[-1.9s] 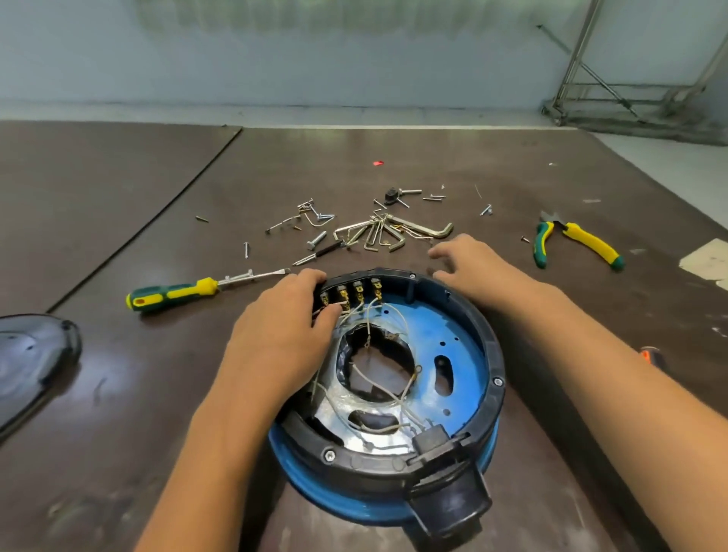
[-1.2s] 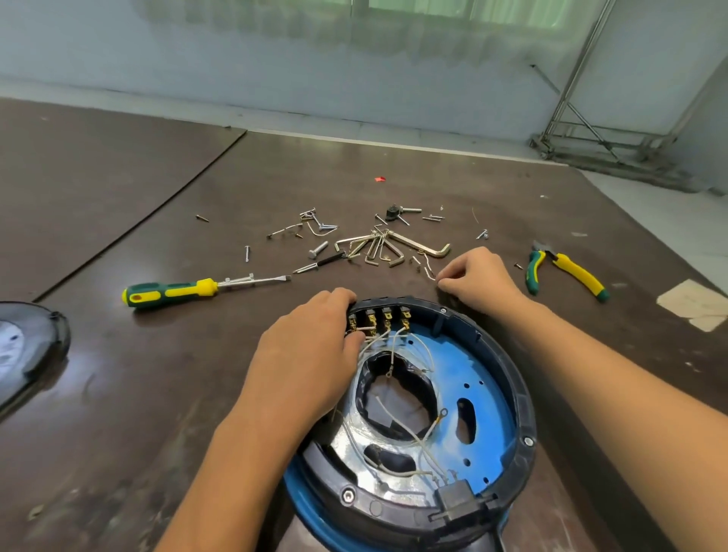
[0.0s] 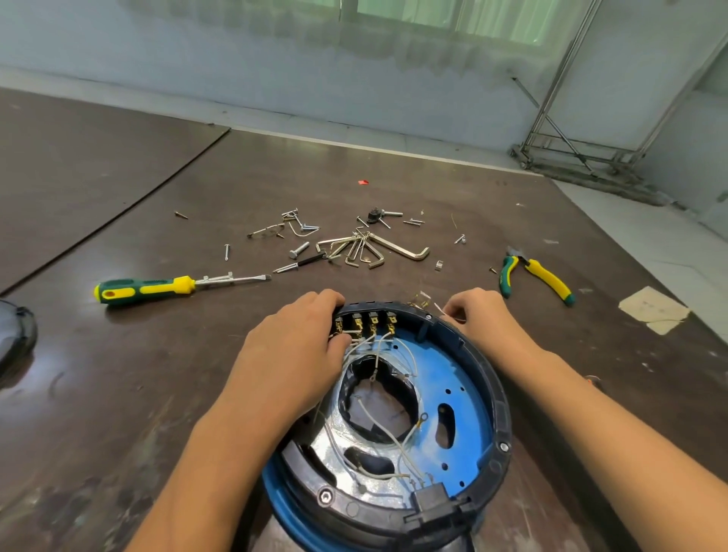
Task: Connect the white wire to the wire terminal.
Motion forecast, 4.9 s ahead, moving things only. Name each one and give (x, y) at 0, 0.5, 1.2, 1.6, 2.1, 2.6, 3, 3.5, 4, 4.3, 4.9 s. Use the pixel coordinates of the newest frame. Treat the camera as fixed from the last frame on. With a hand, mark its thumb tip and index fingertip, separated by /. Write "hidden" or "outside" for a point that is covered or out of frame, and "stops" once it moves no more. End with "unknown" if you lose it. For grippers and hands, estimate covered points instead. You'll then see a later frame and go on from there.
round blue and black cooker base: (384, 427) (390, 427) (394, 425) stops
short white wire with brass terminals: (436, 305) (448, 308) (400, 274) (397, 284) (391, 309) (379, 312) (392, 325) (394, 328) (397, 333) (398, 334) (399, 326)
white wire with brass ring terminal: (421, 303) hidden hidden hidden hidden hidden hidden (470, 301) stops
left hand: (349, 324)/(345, 290) (350, 325)/(347, 294) (362, 323)/(350, 293) (405, 298)/(401, 274) (381, 286)/(381, 284) (387, 317)/(397, 307) (397, 335)/(406, 313) (393, 339)/(401, 301) (390, 334)/(396, 272) (391, 335)/(392, 250) (394, 329)/(398, 307)
right hand: (441, 316)/(441, 322) (430, 310)/(427, 295) (401, 273)/(402, 292) (405, 286)/(393, 308) (407, 300)/(400, 278) (397, 311)/(388, 312) (393, 318)/(387, 318) (395, 322)/(387, 331) (397, 322)/(394, 302) (396, 322)/(386, 304) (402, 323)/(397, 306)

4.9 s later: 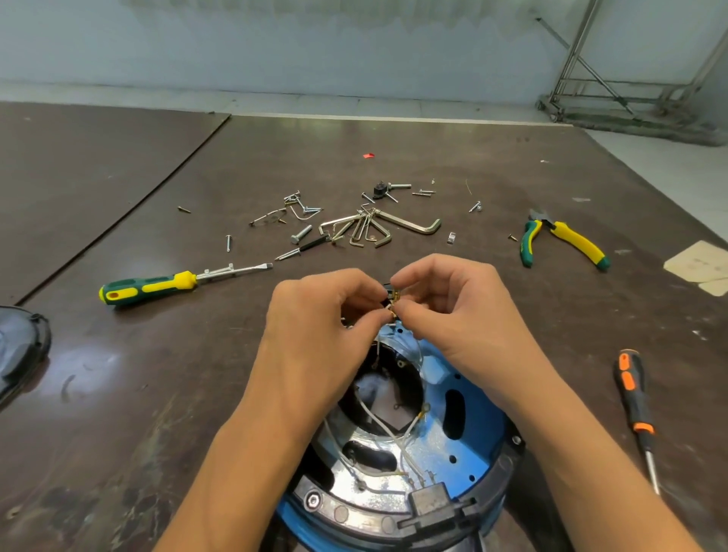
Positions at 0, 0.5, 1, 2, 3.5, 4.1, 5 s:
short white wire with brass terminals: (391, 311) (375, 324) (376, 320) stops
left hand: (390, 314)/(391, 290) (388, 331)/(363, 321) (388, 322)/(359, 263) (378, 312)/(369, 315) (374, 310)/(364, 313) (376, 308)/(367, 311) (379, 307)/(368, 309)
right hand: (400, 307)/(391, 288) (391, 319)/(378, 253) (372, 322)/(364, 306) (381, 314)/(369, 272) (375, 313)/(367, 276) (374, 309)/(367, 277) (375, 306)/(358, 274)

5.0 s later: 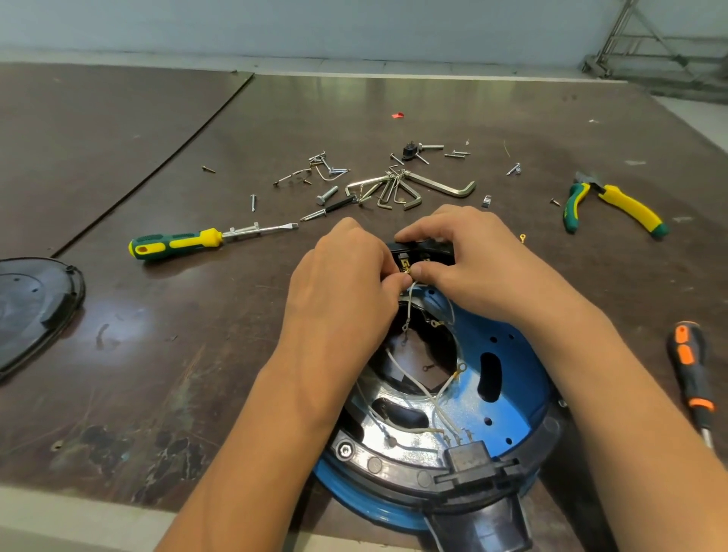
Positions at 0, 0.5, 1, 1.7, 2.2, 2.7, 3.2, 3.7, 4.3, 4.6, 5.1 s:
round blue and black cooker base: (436, 373) (431, 374) (427, 377) (391, 354) (348, 318) (341, 334) (384, 357) (385, 363) (367, 369) (378, 377) (378, 377)
short white wire with brass terminals: (408, 275) (410, 277) (409, 272) (323, 274) (323, 274) (323, 274) (323, 274) (323, 274) (323, 274) (323, 274) (338, 274)
white wire with brass ring terminal: (522, 239) (522, 239) (522, 239) (522, 239) (522, 239) (522, 239) (522, 239) (522, 239) (522, 255) (531, 255) (477, 267)
curved white wire: (325, 178) (325, 178) (325, 178) (325, 178) (322, 173) (334, 149) (421, 182) (478, 247) stops
thin white wire with metal ends: (292, 175) (292, 175) (292, 175) (292, 175) (292, 175) (307, 191) (383, 197) (421, 235) stops
left hand: (412, 264)/(400, 267) (412, 263)/(399, 268) (413, 257)/(395, 268) (324, 262)/(326, 229) (281, 253)/(283, 230) (282, 246)/(281, 222) (326, 263)/(328, 232) (330, 292)/(337, 238) (303, 298)/(326, 241) (286, 276)/(304, 236) (336, 280)/(346, 257)
right hand: (407, 265)/(389, 230) (408, 261)/(391, 231) (408, 259)/(390, 234) (347, 195)/(344, 198) (354, 180)/(346, 183) (377, 161)/(351, 147) (458, 214)/(443, 185) (535, 252)/(527, 225) (541, 264)/(539, 240) (552, 264)/(559, 242) (502, 280)/(509, 252)

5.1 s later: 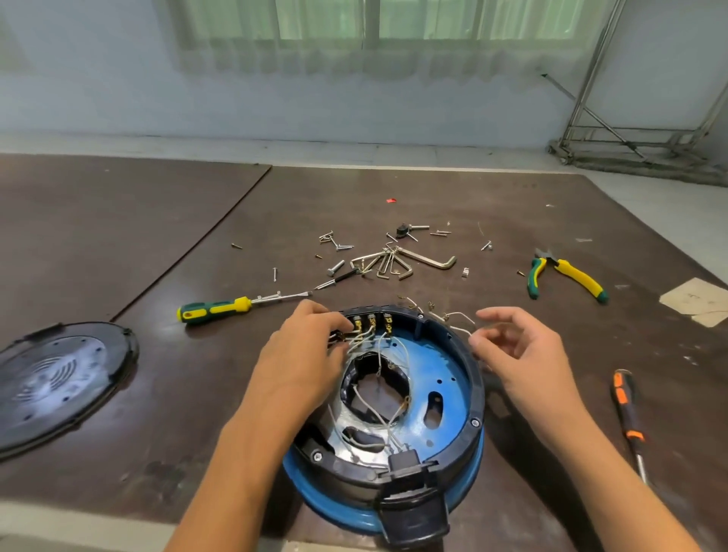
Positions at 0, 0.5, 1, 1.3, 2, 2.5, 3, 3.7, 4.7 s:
short white wire with brass terminals: (350, 335) (348, 337) (345, 338) (350, 337) (349, 333) (343, 335) (336, 344) (334, 340) (342, 333)
white wire with brass ring terminal: (455, 328) (462, 336) (461, 334) (463, 334) (469, 334) (468, 333) (463, 331) (461, 326) (461, 324)
left hand: (348, 339)/(355, 322) (331, 335)/(335, 332) (334, 337)/(333, 341) (334, 337)/(334, 342) (338, 334)/(340, 341) (336, 339)/(338, 352) (330, 368)/(318, 384) (327, 374)/(313, 381) (327, 332)/(329, 339)
right hand: (473, 338)/(476, 317) (477, 353)/(477, 336) (472, 356)/(474, 341) (471, 357)/(473, 339) (482, 342)/(485, 325) (479, 344)/(480, 326) (473, 346)/(474, 327) (470, 347)/(468, 331) (469, 348)/(467, 332)

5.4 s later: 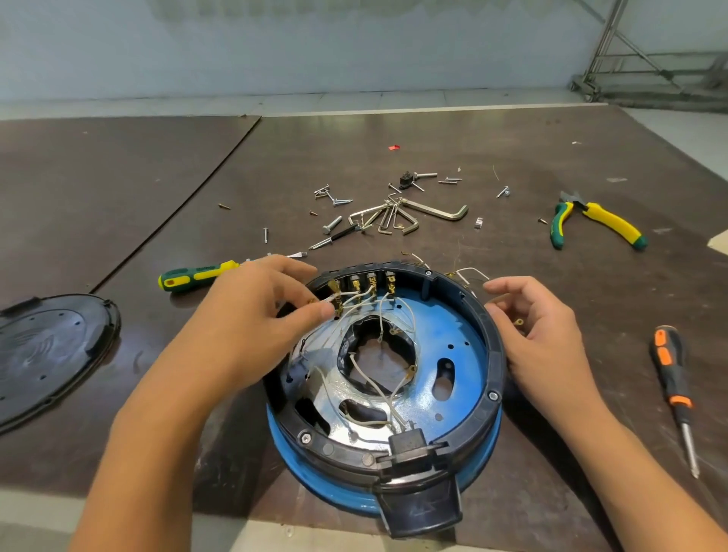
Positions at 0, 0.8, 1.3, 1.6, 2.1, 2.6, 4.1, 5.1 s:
round blue and black cooker base: (384, 388) (384, 388) (401, 385) (437, 398) (440, 400) (440, 400) (438, 390) (437, 388)
short white wire with brass terminals: (334, 297) (302, 312) (302, 312) (302, 312) hidden hidden hidden hidden
white wire with brass ring terminal: (495, 299) (464, 262) (413, 265) (423, 282) (425, 303) (427, 305) (395, 322) (393, 319)
white wire with brass connectors: (322, 303) (284, 286) (284, 304) (284, 317) stops
left hand: (333, 305)/(330, 321) (272, 279)/(285, 279) (308, 290)/(322, 273) (341, 311)/(367, 279) (416, 303)/(421, 317) (424, 306)/(422, 318) (391, 319)/(371, 326) (393, 319)/(379, 323)
right hand: (486, 305)/(484, 287) (483, 273)/(485, 253) (432, 276)/(440, 247) (423, 304)/(429, 266) (410, 348)/(424, 273) (411, 348)/(418, 272) (407, 335)/(399, 324) (384, 333)/(394, 327)

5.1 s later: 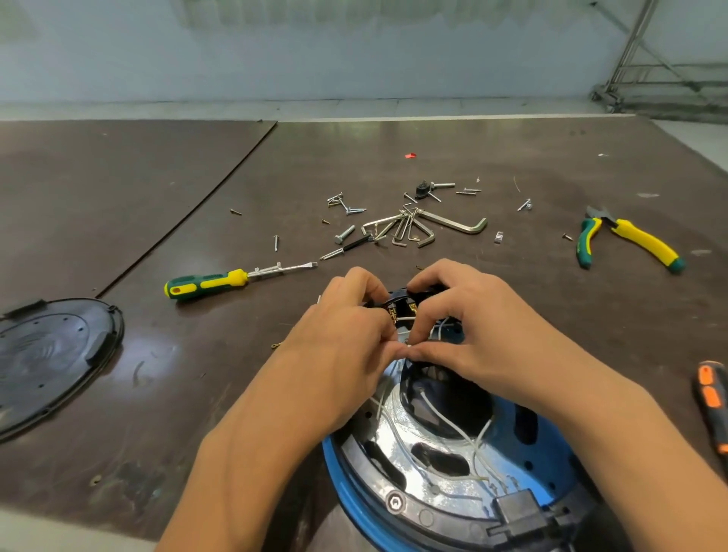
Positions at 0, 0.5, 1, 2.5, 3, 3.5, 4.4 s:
round blue and black cooker base: (455, 423) (453, 421) (454, 420) (457, 425) (457, 425) (458, 426) (469, 448)
left hand: (408, 343)/(391, 346) (402, 342)/(397, 349) (403, 344)/(394, 350) (399, 365)/(373, 370) (408, 351)/(380, 368) (404, 340)/(402, 344) (405, 341)/(395, 351)
right hand: (397, 358)/(408, 353) (398, 346)/(405, 348) (402, 341)/(409, 343) (416, 330)/(423, 336) (410, 332)/(419, 337) (402, 333)/(413, 336) (414, 359)/(406, 281)

